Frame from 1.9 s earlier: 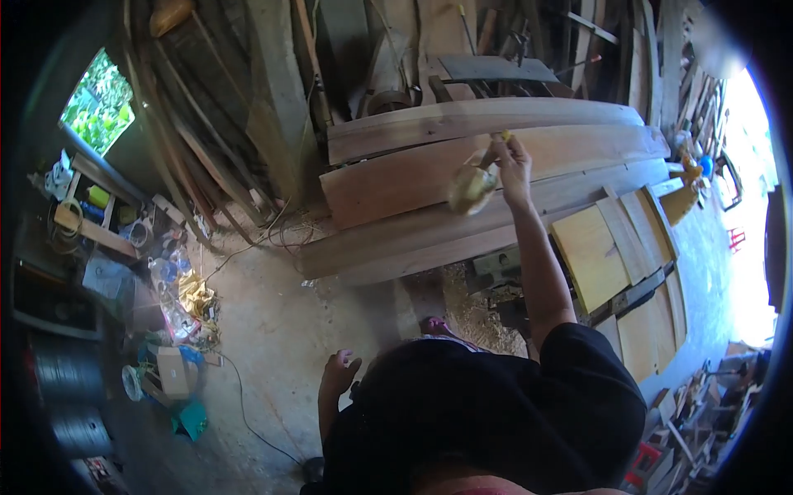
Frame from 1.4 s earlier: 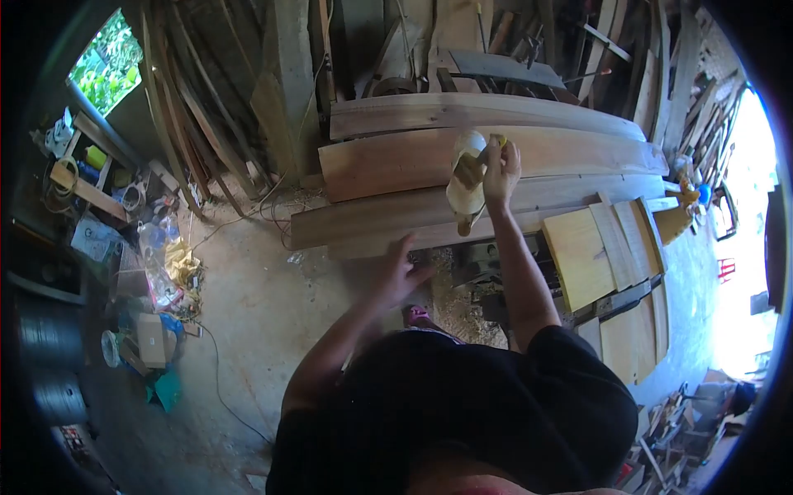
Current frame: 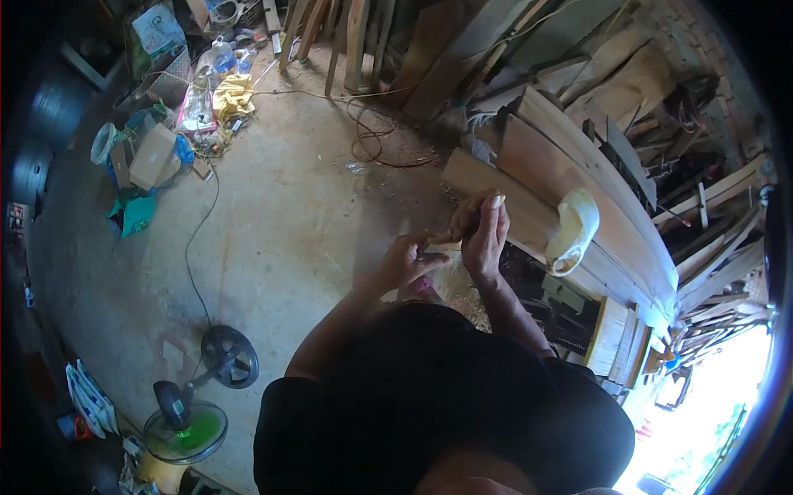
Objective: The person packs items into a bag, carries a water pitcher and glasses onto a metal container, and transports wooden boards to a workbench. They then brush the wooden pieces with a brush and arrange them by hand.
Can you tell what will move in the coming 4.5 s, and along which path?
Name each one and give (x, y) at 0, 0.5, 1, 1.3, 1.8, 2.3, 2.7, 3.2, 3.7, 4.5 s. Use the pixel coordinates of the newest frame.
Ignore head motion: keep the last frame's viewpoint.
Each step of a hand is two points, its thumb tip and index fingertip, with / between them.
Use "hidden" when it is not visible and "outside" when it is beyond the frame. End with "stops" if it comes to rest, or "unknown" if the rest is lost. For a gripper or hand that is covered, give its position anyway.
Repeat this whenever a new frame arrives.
paint brush with yellow handle: (465, 225) (434, 151) (422, 107) (465, 132) (558, 321) (582, 435) (579, 434) (578, 442) (587, 443) (610, 436)
narrow brown board: hidden hidden hidden hidden (554, 410) (554, 410) (554, 410) (554, 410) (554, 410) (574, 430)
left hand: (447, 260)/(446, 246) (398, 170)/(395, 162) (382, 127)/(383, 121) (353, 149)/(354, 141) (399, 223)/(403, 214) (470, 332)/(469, 319) (470, 394)/(472, 380) (486, 454)/(488, 441) (546, 455)/(546, 439) (556, 449)/(551, 437)
right hand: (497, 198)/(475, 209) (433, 140)/(434, 144) (424, 94)/(428, 93) (455, 130)/(459, 134) (561, 309)/(565, 308) (589, 418)/(590, 425) (584, 422)/(590, 424) (583, 426)/(592, 423) (588, 432)/(596, 429) (608, 430)/(607, 432)

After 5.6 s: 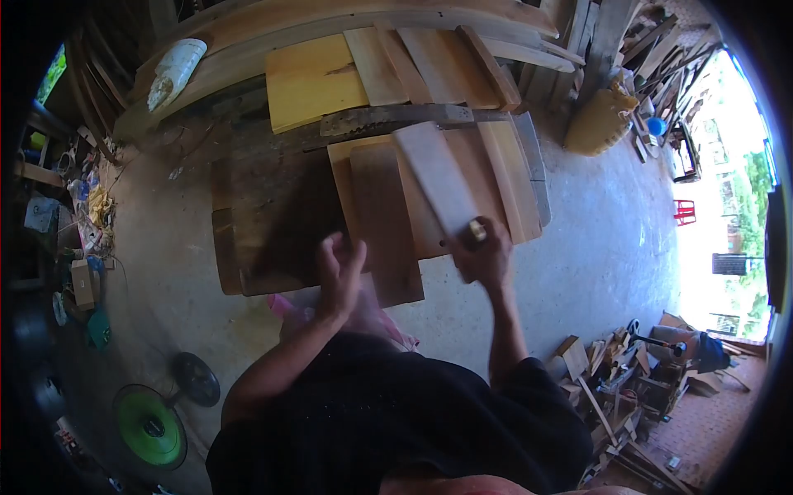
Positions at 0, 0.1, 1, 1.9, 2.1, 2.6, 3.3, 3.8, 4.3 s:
paint brush with yellow handle: (477, 241) (452, 255) (473, 287) (400, 371) (312, 428) outside (174, 360) (200, 385) (155, 408)
narrow brown board: (384, 223) (384, 223) (380, 285) hidden hidden hidden hidden hidden hidden
wide board with a hole: (420, 223) (420, 223) (417, 190) (242, 370) (217, 397) outside (262, 450) hidden hidden
wide orange board: (475, 177) (475, 177) (471, 191) (317, 256) (229, 339) (201, 477) (210, 451) (234, 455) outside
narrow pale grey board: (439, 183) (399, 192) (385, 217) (320, 334) (244, 399) outside outside outside outside
left hand: (360, 246)/(344, 239) (359, 231)/(342, 223) (374, 188)/(366, 192) (267, 307)/(271, 293) (202, 400)/(200, 382) outside outside/(235, 485) (269, 486)/(249, 473) outside
right hand: (454, 237)/(478, 222) (418, 249)/(445, 230) (482, 252)/(486, 255) (377, 346)/(381, 345) (292, 412)/(289, 404) outside (181, 375)/(184, 361) (211, 394)/(207, 400) (165, 419)/(160, 415)

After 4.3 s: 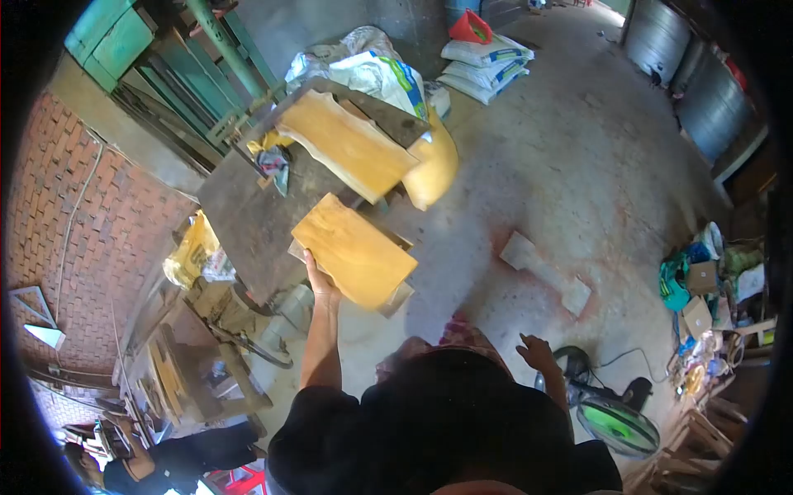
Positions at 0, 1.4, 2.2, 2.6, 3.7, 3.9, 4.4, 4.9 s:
paint brush with yellow handle: (530, 346) (452, 490) outside outside hidden hidden hidden hidden
left hand: (306, 251)/(326, 241) (512, 255)/(506, 237) outside unknown
right hand: (516, 346)/(522, 337) (450, 481)/(448, 484) outside outside unknown

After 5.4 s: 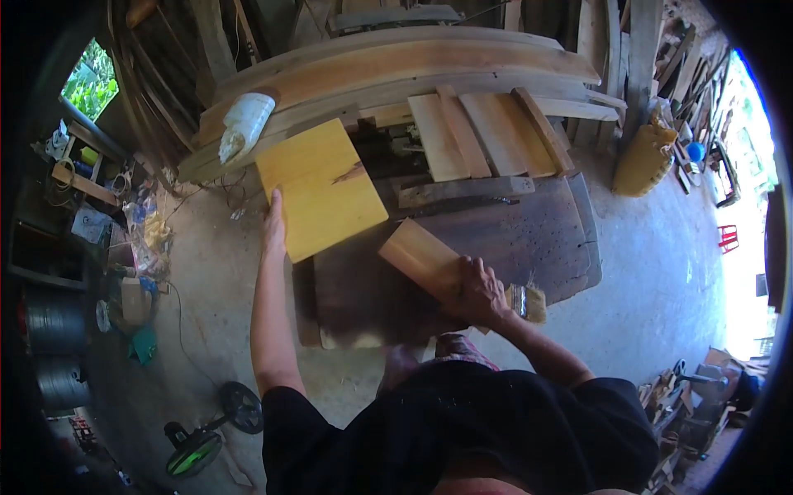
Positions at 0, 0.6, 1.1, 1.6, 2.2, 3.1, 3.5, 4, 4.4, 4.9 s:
paint brush with yellow handle: (513, 299) (437, 300) (484, 270) (563, 229) (584, 155) (619, 254) (589, 178) (508, 127) (523, 135) (464, 234)
short tan board: (428, 264) (378, 261) (396, 297) stops
square yellow board: (321, 188) (332, 300) (340, 287) (340, 287) (340, 287) (340, 287) (340, 287) (340, 287) (340, 287) hidden
narrow pale yellow board: (436, 137) (436, 137) (436, 137) (432, 139) (457, 131) (444, 126) (426, 119) (351, 282) (332, 322) (336, 319)
thin reddish wood strip: (463, 131) (463, 131) (463, 131) (463, 131) (474, 126) (464, 123) (448, 106) (359, 266) (274, 263) (277, 270)
wide yellowish board: (494, 134) (494, 134) (494, 134) (494, 134) (494, 134) (494, 134) (494, 134) (499, 120) (501, 117) (406, 210)
thick brown wood batten: (544, 130) (544, 130) (544, 130) (544, 130) (542, 123) (587, 208) (590, 210) stops
left hand: (273, 192)/(281, 199) (305, 311)/(295, 297) (346, 260)/(342, 263) (434, 125)/(418, 136) (466, 115)/(445, 121) (454, 113)/(446, 117) (434, 105)/(420, 102) (350, 273)/(337, 271) (326, 321)/(318, 315) (338, 321)/(304, 320)
right hand: (447, 304)/(466, 263) (394, 315)/(407, 274) (444, 263)/(454, 252) (544, 220)/(546, 209) (560, 136)/(570, 134) (600, 239)/(606, 233) (562, 159)/(571, 156) (480, 140)/(509, 119) (487, 108)/(497, 117) (411, 234)/(421, 211)

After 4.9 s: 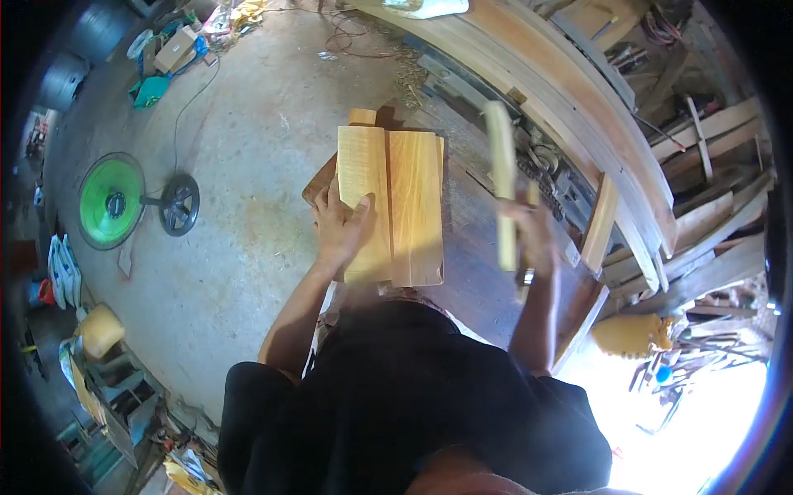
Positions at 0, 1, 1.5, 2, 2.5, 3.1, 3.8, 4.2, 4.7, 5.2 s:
paint brush with yellow handle: (529, 241) (608, 239) (533, 238) (479, 243) (575, 224) (568, 223) (476, 260) (469, 265) (451, 275) (262, 302)
narrow pale yellow board: (364, 202) (390, 198) (367, 206) hidden hidden hidden hidden (360, 276) (240, 309) (170, 327)
thin reddish wood strip: (363, 118) (387, 123) (373, 121) (362, 118) (372, 117) (375, 119) (378, 121) (367, 127) (313, 156) (139, 263)
wide yellowish board: (502, 183) (418, 202) (416, 205) (427, 168) (426, 167) (432, 172) (423, 160) (426, 173) (397, 195) (202, 261)
smooth yellow board: (600, 223) (602, 215) (514, 194) (383, 202) (387, 203) (393, 202) (387, 206) (392, 218) (354, 243) (193, 300)
left hand: (369, 204)/(340, 176) (386, 210)/(367, 177) (374, 208)/(337, 172) (368, 206)/(335, 171) (373, 205)/(346, 171) (380, 206)/(357, 174) (364, 177)/(356, 171) (370, 191)/(361, 178) (330, 226)/(315, 216) (168, 312)/(172, 293)
right hand: (503, 203)/(513, 195) (586, 219)/(609, 229) (497, 222)/(536, 194) (442, 215)/(464, 191) (550, 209)/(554, 199) (559, 211)/(562, 206) (431, 244)/(436, 226) (438, 230)/(453, 211) (403, 252)/(408, 240) (223, 291)/(232, 274)

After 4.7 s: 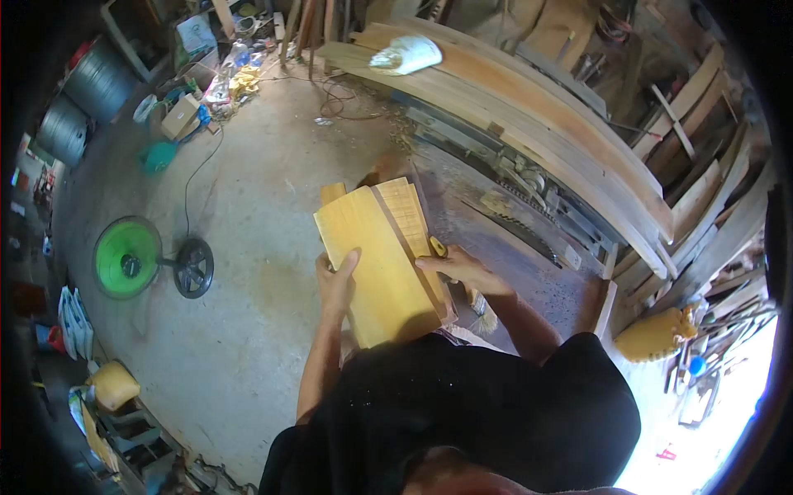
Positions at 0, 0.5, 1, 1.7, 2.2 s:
paint brush with yellow handle: (463, 282) (291, 328) (165, 337) (102, 379) (71, 387)
square yellow board: hidden hidden hidden (95, 387) (72, 396)
narrow pale yellow board: (278, 327) (210, 350) (146, 378) (102, 414) (82, 419)
thin reddish wood strip: (332, 193) (167, 295) (118, 350) (88, 403) (72, 416)
wide yellowish board: (406, 223) (221, 301) (138, 336) hidden hidden
smooth yellow board: (374, 266) (222, 330) (145, 357) (99, 400) (76, 405)
left hand: (352, 252)/(336, 250) (196, 340)/(200, 325) (134, 366)/(142, 365) (93, 408)/(98, 407) (78, 414)/(83, 415)
right hand: (419, 265)/(421, 261) (252, 320)/(260, 307) (149, 343)/(159, 340) (98, 386)/(105, 384) (71, 397)/(75, 394)

